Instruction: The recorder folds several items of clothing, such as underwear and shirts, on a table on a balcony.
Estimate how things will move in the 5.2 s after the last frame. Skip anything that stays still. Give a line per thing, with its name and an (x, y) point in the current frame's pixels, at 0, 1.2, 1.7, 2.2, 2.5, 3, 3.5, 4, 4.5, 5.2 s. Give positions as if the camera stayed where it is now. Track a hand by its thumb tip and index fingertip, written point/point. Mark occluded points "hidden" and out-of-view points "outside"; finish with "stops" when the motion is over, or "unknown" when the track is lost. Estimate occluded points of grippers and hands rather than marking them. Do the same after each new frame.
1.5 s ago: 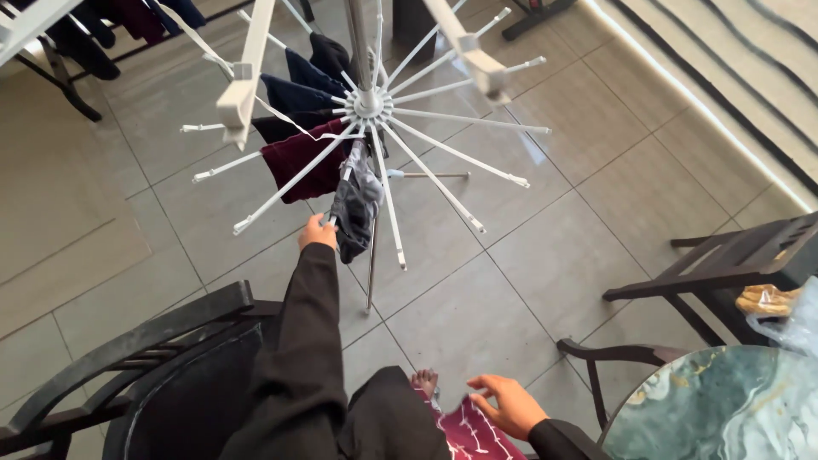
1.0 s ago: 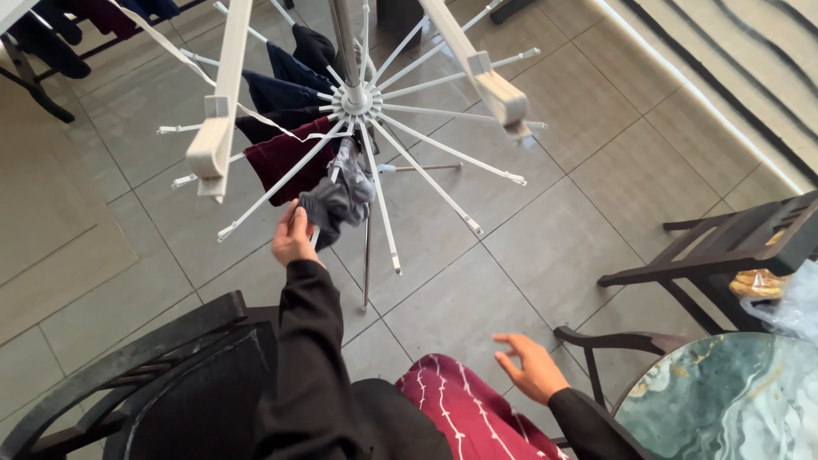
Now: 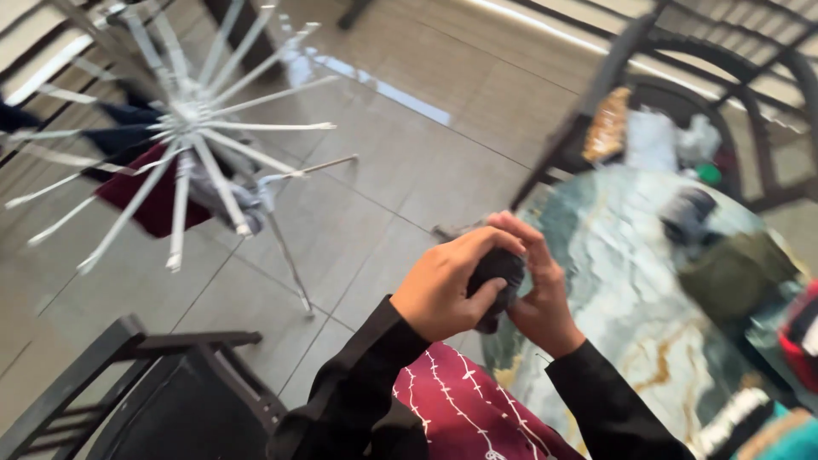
dark gray briefs: (495, 275) (799, 320) (772, 287) (743, 311) (804, 297) (716, 285) (690, 269) (730, 270) (697, 249) (694, 246)
left hand: (499, 287)/(514, 247) (649, 251)/(645, 237) (677, 201)/(691, 193) (694, 228)/(716, 225) (669, 228)/(694, 213) (729, 273)/(742, 270) (739, 259)/(738, 264) (713, 240)/(689, 204) (686, 257)/(721, 248) (721, 156)/(788, 183)
right hand: (492, 275)/(506, 217) outside outside outside outside (768, 298)/(761, 270) (709, 290)/(750, 274) (754, 294)/(756, 277) (671, 295)/(706, 277) (691, 328)/(706, 319)

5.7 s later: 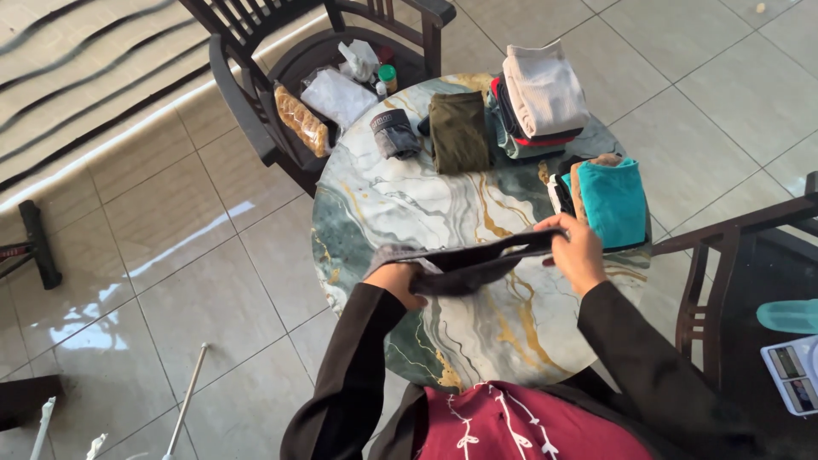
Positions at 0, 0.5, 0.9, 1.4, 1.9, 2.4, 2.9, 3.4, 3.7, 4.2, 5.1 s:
dark gray briefs: (467, 264) (442, 239) (433, 255) (461, 269) (463, 292) (466, 206) (476, 280) (464, 272) (461, 276) (467, 275) (475, 270)
left hand: (426, 307)/(422, 273) (368, 272)/(359, 244) (425, 320)/(380, 286) (484, 243)/(475, 218) (440, 259)/(427, 235) (364, 251)/(361, 244) (380, 246)/(381, 230) (452, 345)/(456, 325) (447, 336)/(449, 326) (449, 272)/(443, 256) (454, 267)/(450, 251)
right hand: (550, 240)/(537, 228) (518, 202)/(513, 185) (457, 212)/(448, 191) (487, 231)/(497, 223) (491, 290)/(482, 268) (562, 213)/(565, 203) (562, 242)/(549, 210) (499, 347)/(484, 314) (504, 334)/(495, 324) (501, 256)/(508, 253) (510, 254)/(521, 238)

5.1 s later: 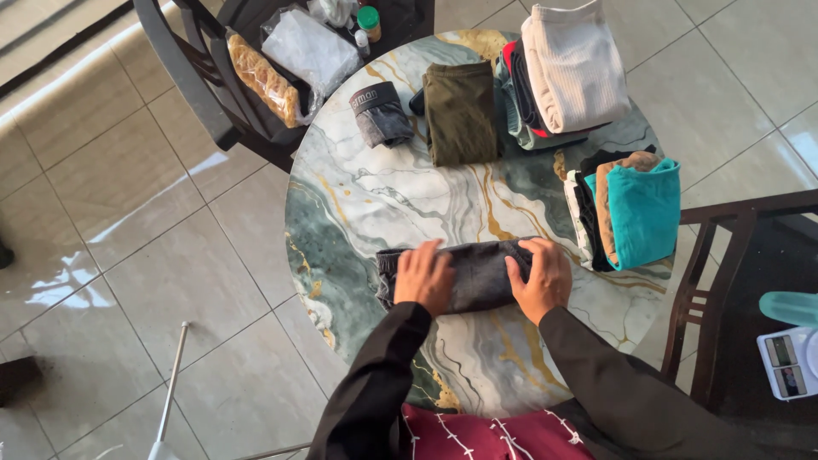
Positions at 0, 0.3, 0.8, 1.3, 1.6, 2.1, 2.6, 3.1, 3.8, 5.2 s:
dark gray briefs: (470, 276) (457, 280) (431, 277) (431, 272) (423, 269) (425, 273) (394, 272) (389, 273) (317, 167) hidden
left hand: (446, 269)/(442, 252) (497, 321)/(502, 276) (455, 264)/(454, 253) (479, 279)/(469, 252) (473, 266)/(445, 242) (418, 282)/(411, 276) (392, 274)/(379, 271) (378, 268)/(384, 262) (317, 164)/(302, 175) outside
right hand: (509, 259)/(524, 243) (523, 280)/(561, 267) (464, 302)/(462, 276) (481, 278)/(509, 261) (454, 293)/(463, 277) (450, 284)/(462, 262) (412, 299)/(411, 273) (397, 292)/(409, 257) (407, 290)/(403, 248) outside

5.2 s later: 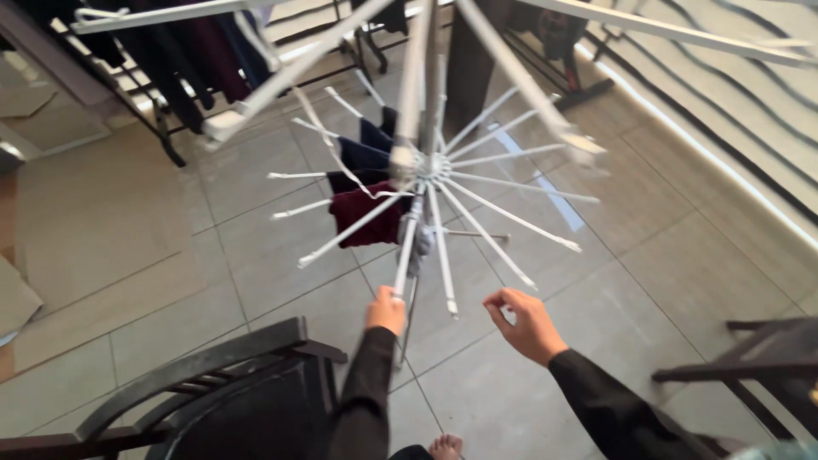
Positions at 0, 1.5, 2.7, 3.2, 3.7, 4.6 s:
light gray briefs with dark waistband: (419, 243) (552, 325) outside outside outside outside
left hand: (401, 301)/(391, 291) (512, 316)/(496, 302) outside outside outside outside
right hand: (490, 308)/(490, 303) (628, 323)/(615, 285) outside outside outside outside

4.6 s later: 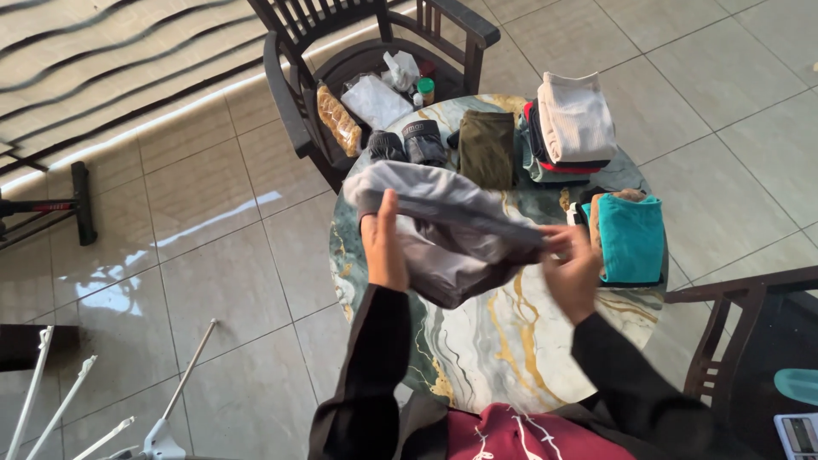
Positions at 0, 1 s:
light gray briefs with dark waistband: (441, 233) (477, 241)
left hand: (382, 195)/(405, 191) (396, 286)/(391, 259)
right hand: (542, 247)/(548, 240) (590, 268)/(585, 254)

